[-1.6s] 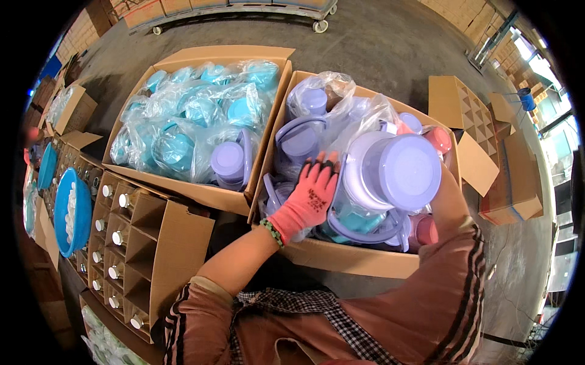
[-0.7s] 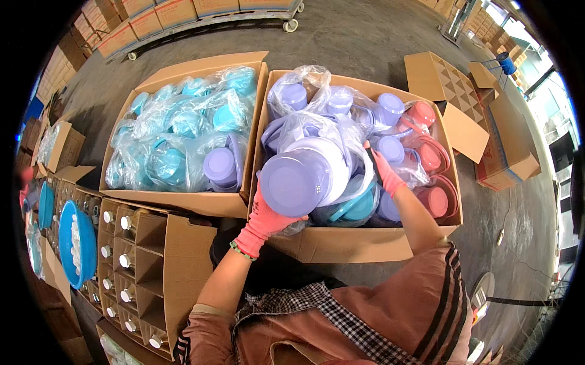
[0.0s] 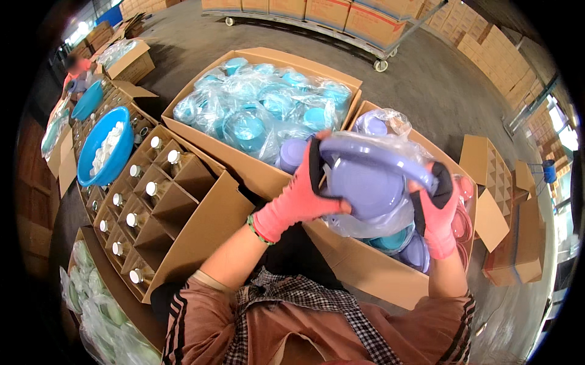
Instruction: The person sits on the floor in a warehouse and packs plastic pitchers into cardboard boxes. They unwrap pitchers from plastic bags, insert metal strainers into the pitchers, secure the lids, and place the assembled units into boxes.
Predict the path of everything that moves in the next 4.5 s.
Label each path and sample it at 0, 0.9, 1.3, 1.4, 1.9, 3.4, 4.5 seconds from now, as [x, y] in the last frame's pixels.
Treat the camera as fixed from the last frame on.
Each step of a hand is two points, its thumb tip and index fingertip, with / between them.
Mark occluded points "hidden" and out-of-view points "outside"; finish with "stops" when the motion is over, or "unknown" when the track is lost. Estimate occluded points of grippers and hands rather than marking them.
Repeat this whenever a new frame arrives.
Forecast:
bagged purple pitcher: [367, 182] [126, 270] [158, 260] [162, 254] [175, 246] [312, 93] hidden
light blue pitcher: [317, 119] [317, 119] [317, 119] [317, 119] [317, 120] [415, 208] [366, 153]
clear plastic bag: [322, 110] [322, 110] [322, 110] [322, 110] [323, 116] [440, 218] [386, 72]
left hand: [345, 199]/[322, 131] [57, 278]/[53, 265] [92, 275]/[82, 264] [94, 269]/[89, 260] [127, 261]/[125, 261] [273, 63]/[271, 65] [249, 229]/[235, 195]
right hand: [412, 181]/[422, 165] [318, 107]/[327, 109] [251, 159]/[260, 148] [263, 141]/[275, 130] [328, 114]/[329, 119] [476, 258]/[481, 256] [519, 78]/[511, 39]

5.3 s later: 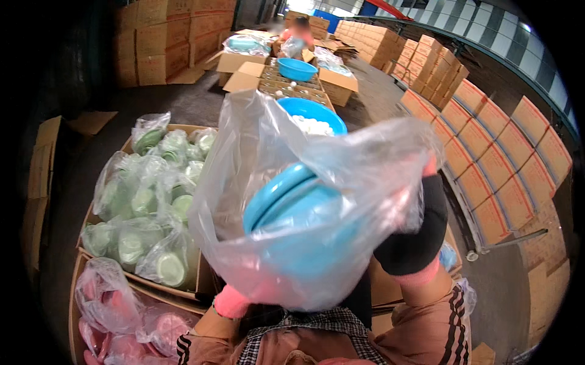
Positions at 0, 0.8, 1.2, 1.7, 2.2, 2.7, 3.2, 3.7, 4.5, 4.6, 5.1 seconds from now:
light blue pitcher: [302, 228] [329, 265] [313, 243] [344, 251] [346, 270] [348, 269] [347, 277] [351, 277] [305, 275] stops
round blue lid with black center: hidden hidden hidden hidden [292, 267] [286, 270] [290, 277] [300, 276] [319, 233] [320, 233] [329, 230]
clear plastic bag: [292, 196] [311, 282] [306, 278] [304, 281] [312, 280] [302, 275] [316, 282] [297, 295] [282, 295] [289, 301] [289, 301]
left hand: [284, 275]/[274, 242] [315, 328]/[311, 289] [286, 256]/[284, 237] [298, 249]/[296, 237] [316, 275]/[317, 259] [315, 281]/[313, 268] [313, 290]/[312, 270] [273, 300]/[277, 287] [289, 308]/[279, 291] [304, 296]/[294, 274] [346, 269]/[346, 242]
right hand: [434, 165]/[383, 149] [366, 266]/[349, 260] [338, 292]/[335, 279] [416, 270]/[425, 213] [408, 250]/[410, 231] [361, 304]/[347, 293] [425, 255]/[438, 231] [386, 270]/[387, 251] [311, 318]/[309, 312] [309, 317]/[306, 312] [358, 224]/[342, 222]

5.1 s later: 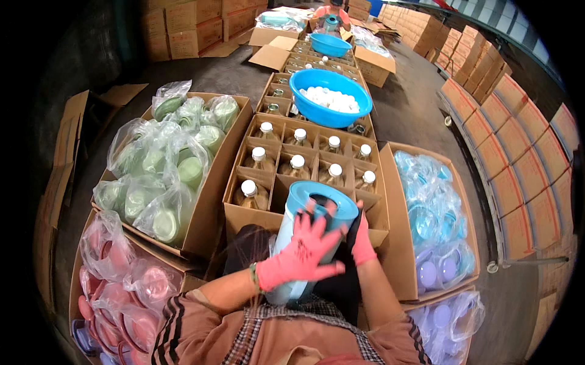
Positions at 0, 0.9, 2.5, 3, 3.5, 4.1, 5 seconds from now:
light blue pitcher: [300, 251] [300, 269] [299, 249] [299, 249] [299, 249] [299, 249] [296, 257]
round blue lid with black center: [322, 205] [311, 192] [210, 193] [201, 200] [237, 163] [239, 195] [313, 209]
shiny silver flask liner: [251, 195] [251, 195] [243, 187] [277, 121] [322, 160] [306, 217] hidden
left hand: [329, 252]/[332, 220] [300, 239]/[293, 210] [216, 200]/[226, 192] [235, 186]/[251, 180] [267, 158]/[274, 162] [265, 188]/[279, 194] [290, 226]/[287, 188]
right hand: [360, 203]/[345, 199] [305, 228]/[321, 191] [249, 186]/[251, 175] [376, 141]/[375, 128] [352, 187]/[339, 183] [315, 230]/[316, 215] [348, 205]/[333, 192]

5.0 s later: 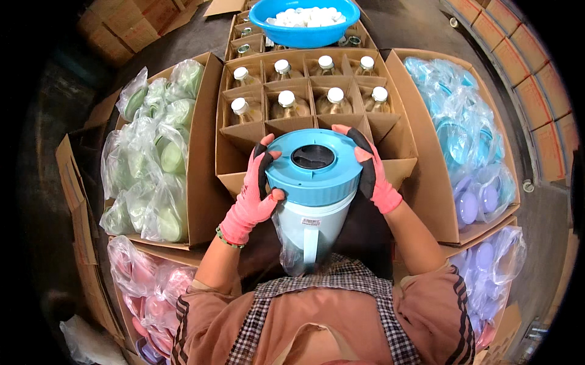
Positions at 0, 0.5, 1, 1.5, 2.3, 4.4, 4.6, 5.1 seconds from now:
light blue pitcher: [311, 219] [311, 234] [310, 231] [308, 244] [310, 237] [299, 225] [313, 218] [309, 224]
round blue lid with black center: [314, 162] [313, 174] [309, 169] [310, 185] [309, 174] [298, 170] [313, 167] [314, 175]
left hand: [286, 195]/[270, 145] [294, 225]/[278, 163] [273, 168]/[278, 152] [284, 232]/[291, 188] [276, 180]/[276, 166] [252, 148]/[269, 147] [263, 157]/[270, 145] [264, 147]/[290, 142]
right hand: [359, 147]/[337, 129] [360, 168]/[343, 140] [350, 158]/[340, 147] [345, 248]/[331, 192] [354, 140]/[330, 139] [324, 203]/[330, 173] [360, 133]/[343, 136] [335, 169]/[338, 146]

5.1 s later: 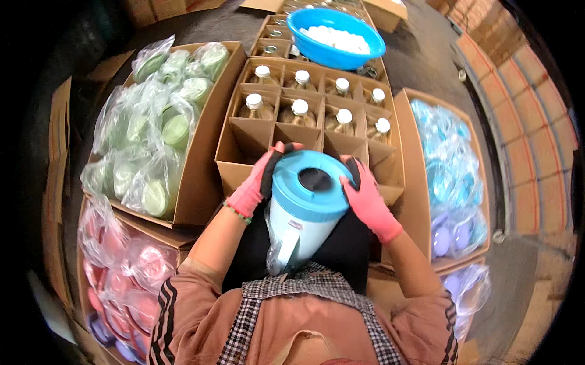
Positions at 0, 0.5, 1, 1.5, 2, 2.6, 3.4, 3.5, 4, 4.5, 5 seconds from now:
light blue pitcher: [300, 226] [293, 233] [296, 226] [308, 225] [355, 217] [305, 228] [332, 209] [332, 209] [332, 209] [316, 202] [362, 225]
round blue lid with black center: [313, 182] [313, 202] [312, 195] [325, 195] [413, 177] [318, 179] [353, 167] [353, 167] [353, 167] [337, 155] [392, 179]
clear plastic bag: [274, 254] [274, 254] [274, 254] [274, 254] [278, 248] [210, 77] [295, 170] [297, 142] [318, 111] [315, 151] [324, 150]
left hand: [279, 144]/[299, 147] [291, 162]/[313, 163] [299, 157]/[310, 160] [299, 150]/[314, 159] [267, 237]/[265, 230] [181, 191]/[151, 174] [247, 159]/[256, 138] [229, 127]/[232, 110] [259, 137]/[269, 139] [283, 253]/[290, 240] [280, 195]/[281, 186]
right hand: [338, 180]/[344, 160] [327, 196]/[333, 198] [313, 191]/[326, 189] [298, 249]/[295, 256] [365, 253]/[356, 262] [314, 269]/[314, 265] [329, 285]/[312, 264] [317, 280]/[312, 263] [359, 163]/[348, 168] [323, 195]/[318, 188] [331, 202]/[331, 196]

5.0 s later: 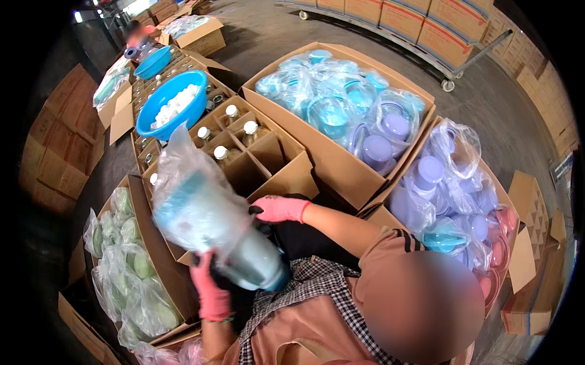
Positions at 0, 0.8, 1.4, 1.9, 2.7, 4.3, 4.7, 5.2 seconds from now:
light blue pitcher: [224, 233] [198, 258] [198, 256] [216, 225] [353, 154] [478, 178] [457, 174] [447, 170]
round blue lid with black center: [183, 201] [159, 204] [196, 193] [251, 166] [382, 126] hidden [478, 214] [476, 206]
clear plastic bag: [199, 201] [193, 226] [201, 239] [203, 219] [302, 134] [462, 178] [425, 164] [413, 162]
bagged purple pitcher: [425, 178] [425, 178] [425, 178] [425, 178] [412, 176] hidden hidden hidden
left hand: [207, 251]/[206, 244] [220, 315]/[213, 310] [246, 326]/[206, 315] [150, 297]/[137, 289] [195, 158]/[187, 115] [452, 111]/[450, 114] [383, 87]/[383, 78] [347, 88]/[348, 72]
right hand: [255, 219]/[255, 214] [247, 281]/[250, 278] [185, 276]/[187, 284] [277, 254]/[278, 250] [430, 190]/[434, 197] [477, 210]/[468, 212] [437, 200]/[435, 205] [455, 202]/[449, 201]

